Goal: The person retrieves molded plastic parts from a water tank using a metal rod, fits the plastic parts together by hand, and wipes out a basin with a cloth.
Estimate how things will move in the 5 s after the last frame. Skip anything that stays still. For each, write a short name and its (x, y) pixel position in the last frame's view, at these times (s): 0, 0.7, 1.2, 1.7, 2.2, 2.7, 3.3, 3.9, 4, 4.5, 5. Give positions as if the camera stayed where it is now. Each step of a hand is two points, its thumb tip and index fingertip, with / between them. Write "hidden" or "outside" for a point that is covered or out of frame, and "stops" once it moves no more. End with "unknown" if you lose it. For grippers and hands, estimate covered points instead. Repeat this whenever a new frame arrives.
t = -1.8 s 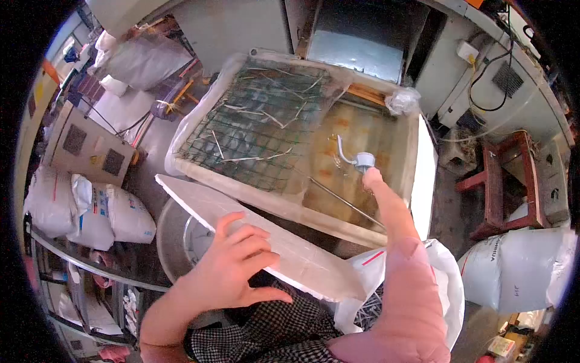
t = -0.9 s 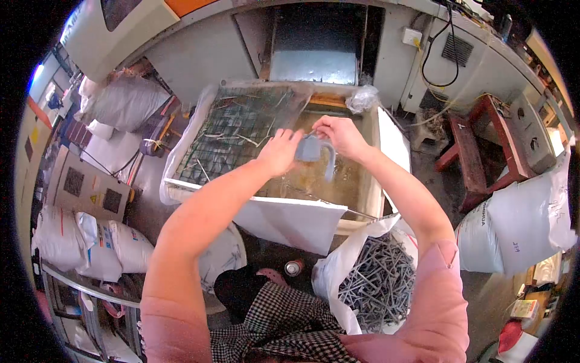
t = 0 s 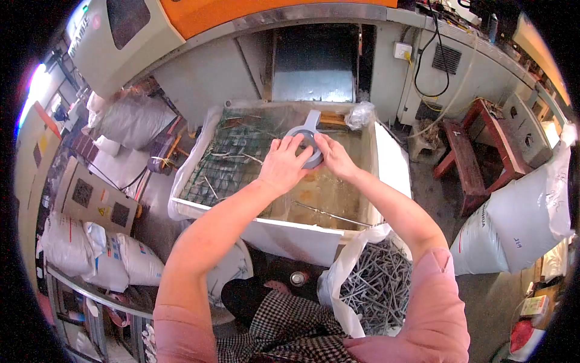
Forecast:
white foam board: (276, 239) (276, 239) (276, 239) (276, 239) (276, 239) (276, 239) (276, 239) (278, 221) (279, 236) (266, 248) (268, 253)
long metal rod: (337, 216) (337, 216) (337, 216) (337, 216) (337, 216) (337, 216) (344, 218) (377, 192) (388, 194) (417, 204) (413, 211)
grey plastic ring part with curved handle: (305, 145) (304, 146) (306, 162) (288, 156) (295, 161) (312, 171) (328, 191) (328, 191) (328, 191) (328, 191) (313, 204)
grey plastic sprue: hidden hidden hidden hidden hidden (305, 130) (374, 270) hidden hidden hidden hidden
left hand: (308, 171)/(311, 149) (314, 172)/(307, 158) (308, 169)/(309, 163) (290, 157)/(290, 159) (293, 157)/(289, 156) (297, 142)/(291, 141) (371, 281)/(372, 266) (286, 202)/(277, 183) (287, 223)/(277, 214) (276, 261)/(270, 252) (279, 262)/(272, 257)
right hand: (317, 135)/(312, 140) (316, 138)/(319, 136) (318, 142)/(320, 155) (318, 144)/(312, 148) (314, 145)/(310, 147) (321, 151)/(318, 153) (361, 223)/(360, 223) (400, 187)/(399, 182) (424, 188)/(421, 182) (467, 204)/(464, 196) (455, 210)/(454, 202)

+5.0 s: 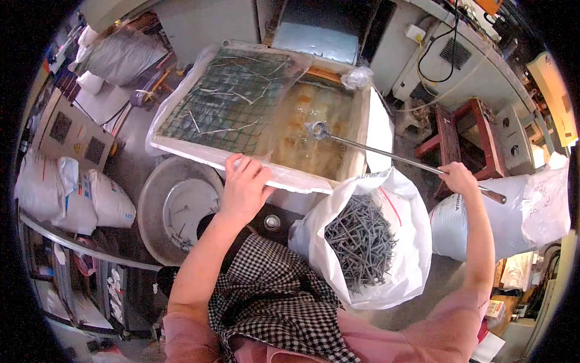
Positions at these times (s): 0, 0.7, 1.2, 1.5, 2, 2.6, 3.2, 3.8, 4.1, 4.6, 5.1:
white foam board: (258, 178) (232, 166) (230, 160) (231, 161) (233, 156) (234, 158) (230, 155) (229, 151) stops
long metal rod: (408, 162) (313, 131) (328, 125) (337, 118) (306, 101) (308, 107) (291, 109) (285, 104) (289, 107) (280, 102) (281, 106)
grey plastic ring part with curved handle: (317, 131) (272, 122) hidden hidden hidden hidden hidden hidden hidden hidden hidden
left hand: (271, 187)/(266, 179) (261, 193)/(258, 182) (262, 190)/(259, 181) (265, 189)/(263, 180) (265, 187)/(262, 176) (263, 187)/(262, 179) (256, 186)/(257, 174) (250, 178)/(251, 173) (254, 177)/(256, 171) (256, 174)/(257, 168) (259, 174)/(261, 170)
right hand: (442, 175)/(441, 169) (354, 145)/(355, 145) (379, 141)/(378, 138) (383, 143)/(383, 139) (335, 120)/(336, 120) (347, 130)/(348, 129) (322, 126)/(323, 128) (313, 121)/(315, 120) (309, 121)/(311, 123) (304, 115)/(306, 113) (300, 118)/(301, 116)

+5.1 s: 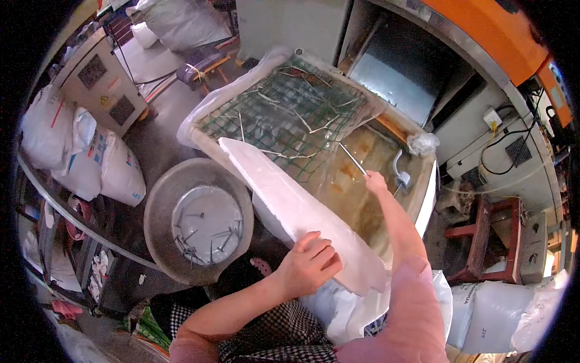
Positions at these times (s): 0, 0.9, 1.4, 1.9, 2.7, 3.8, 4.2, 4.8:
white foam board: (297, 213) (332, 260) (332, 264) (332, 260) (312, 224) (357, 232) stops
long metal rod: (356, 162) (501, 254) (489, 262) (466, 240) (414, 263) stops
grey plastic ring part with curved handle: (401, 175) (401, 175) (396, 186) (376, 191) (376, 191) (387, 135) (393, 136) (388, 129)
left hand: (330, 267)/(334, 262) (342, 272)/(351, 271) (342, 276)/(349, 275) (340, 273)/(349, 272) (339, 269)/(344, 262) (420, 172)/(409, 143) (427, 166)/(408, 148) (426, 155)/(403, 148)
right hand: (364, 175)/(364, 173) (510, 259)/(510, 253) (499, 259)/(498, 253) (492, 260)/(489, 258) (378, 204)/(389, 196) (407, 192)/(417, 183) (404, 197)/(412, 189) (416, 196)/(423, 189)

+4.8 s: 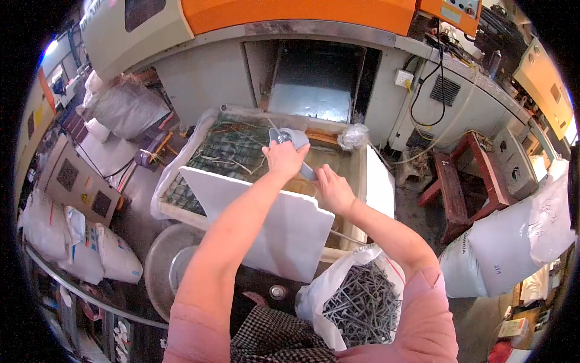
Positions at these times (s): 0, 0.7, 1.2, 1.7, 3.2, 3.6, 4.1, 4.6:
white foam board: (272, 227) (272, 227) (272, 227) (272, 227) (235, 259) (236, 265) (234, 264) (226, 252)
long metal rod: (347, 238) (347, 238) hidden hidden (300, 206) (409, 193) (392, 215) (329, 205)
grey plastic ring part with curved handle: (295, 142) (304, 135) (378, 224) (395, 293) (312, 201) (312, 201) (301, 206) (264, 197)
left hand: (308, 149)/(291, 153) (318, 147)/(296, 145) (400, 278)/(381, 251) (389, 324)/(400, 309) (269, 289)/(272, 281) (271, 289)/(270, 286) (268, 288)/(268, 285) (262, 283)/(264, 276)
right hand: (316, 184)/(319, 176) (318, 190)/(322, 180) (432, 262)/(433, 253) (443, 302)/(440, 292) (340, 227)/(341, 222) (432, 202)/(431, 197) (408, 221)/(407, 217) (334, 209)/(336, 206)

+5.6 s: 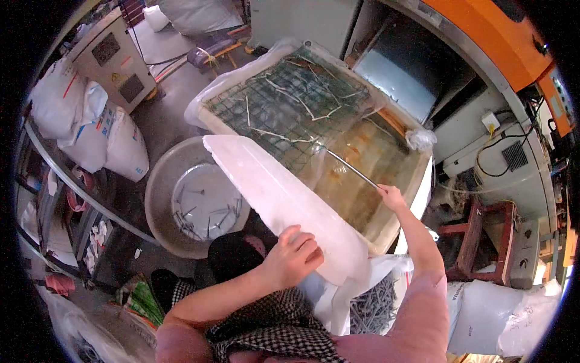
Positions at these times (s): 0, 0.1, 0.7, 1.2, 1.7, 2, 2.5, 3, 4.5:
white foam board: (283, 204) (286, 203) (281, 213) (280, 211) (279, 209) (280, 210) (276, 210) (276, 214) (278, 209)
long metal rod: (367, 179) (362, 174) (396, 197) (370, 194) (373, 195) (357, 185) (362, 187) (377, 198) (361, 183)
left hand: (314, 260)/(314, 256) (312, 260)/(314, 255) (307, 267)/(308, 262) (306, 265)/(308, 261) (305, 264)/(308, 259) (300, 264)/(303, 260) (295, 264)/(304, 260) (295, 265)/(302, 260) (303, 269)/(307, 262)
right hand: (378, 189)/(379, 186) (373, 184)/(373, 181) (414, 206)/(413, 203) (374, 196)/(373, 193) (384, 201)/(382, 197) (364, 190)/(363, 187) (368, 192)/(366, 190) (390, 205)/(388, 201) (366, 187)/(365, 184)

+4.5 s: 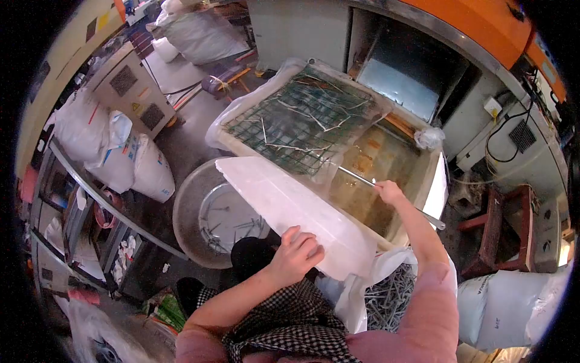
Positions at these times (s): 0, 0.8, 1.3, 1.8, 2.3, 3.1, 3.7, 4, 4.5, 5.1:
white foam board: (295, 213) (294, 210) (309, 193) (317, 176) stops
long metal rod: (372, 184) (377, 190) (445, 206) (416, 199) hidden hidden hidden hidden hidden hidden
bunch of grey plastic sprues: hidden hidden hidden hidden hidden (246, 226) (222, 214) (217, 214) (211, 216) (212, 223)
left hand: (314, 258)/(318, 251) (314, 256)/(317, 250) (311, 252)/(318, 221) (185, 274)/(169, 260) (186, 257)/(180, 248) (173, 259)/(168, 247) stops
right hand: (376, 188)/(376, 185) (377, 193)/(375, 190) (484, 219)/(485, 214) (423, 204)/(424, 195) (204, 179)/(195, 169) (249, 226)/(247, 220) (225, 220)/(228, 215) (222, 216)/(221, 209) (216, 218)/(214, 210) (213, 228)/(217, 224)

